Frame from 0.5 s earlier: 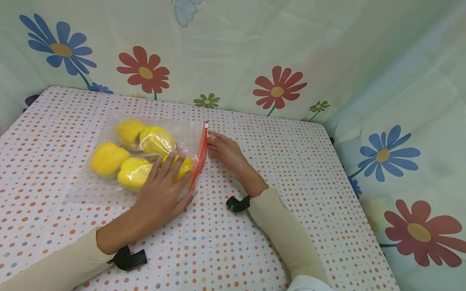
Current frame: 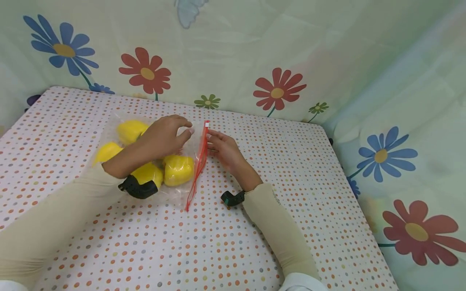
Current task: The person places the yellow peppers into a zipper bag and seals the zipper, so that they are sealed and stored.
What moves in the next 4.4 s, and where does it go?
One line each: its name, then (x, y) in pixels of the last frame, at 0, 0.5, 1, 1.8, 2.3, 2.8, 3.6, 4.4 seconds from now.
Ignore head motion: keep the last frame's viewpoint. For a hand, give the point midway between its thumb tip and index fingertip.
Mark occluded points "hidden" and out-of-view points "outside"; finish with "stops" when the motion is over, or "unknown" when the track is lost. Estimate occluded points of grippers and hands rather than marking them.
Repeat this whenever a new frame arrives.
clear zipper bag of yellow peppers: (146, 160) (150, 162) (152, 162) (154, 162) (154, 162) stops
left hand: (203, 130) (207, 115) (208, 122) (210, 122) (211, 122) (212, 122) (211, 120) (209, 116)
right hand: (217, 133) (216, 131) (211, 133) (216, 126) (216, 122) (216, 123) (214, 135) (213, 149)

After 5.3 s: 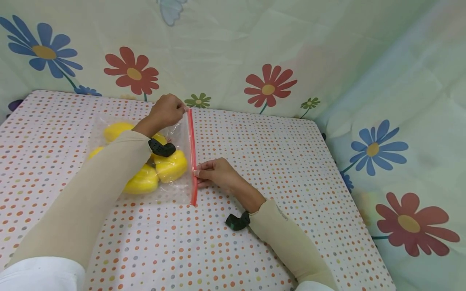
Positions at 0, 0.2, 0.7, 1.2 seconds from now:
right hand: (205, 174) (206, 178) (210, 191) (208, 185)

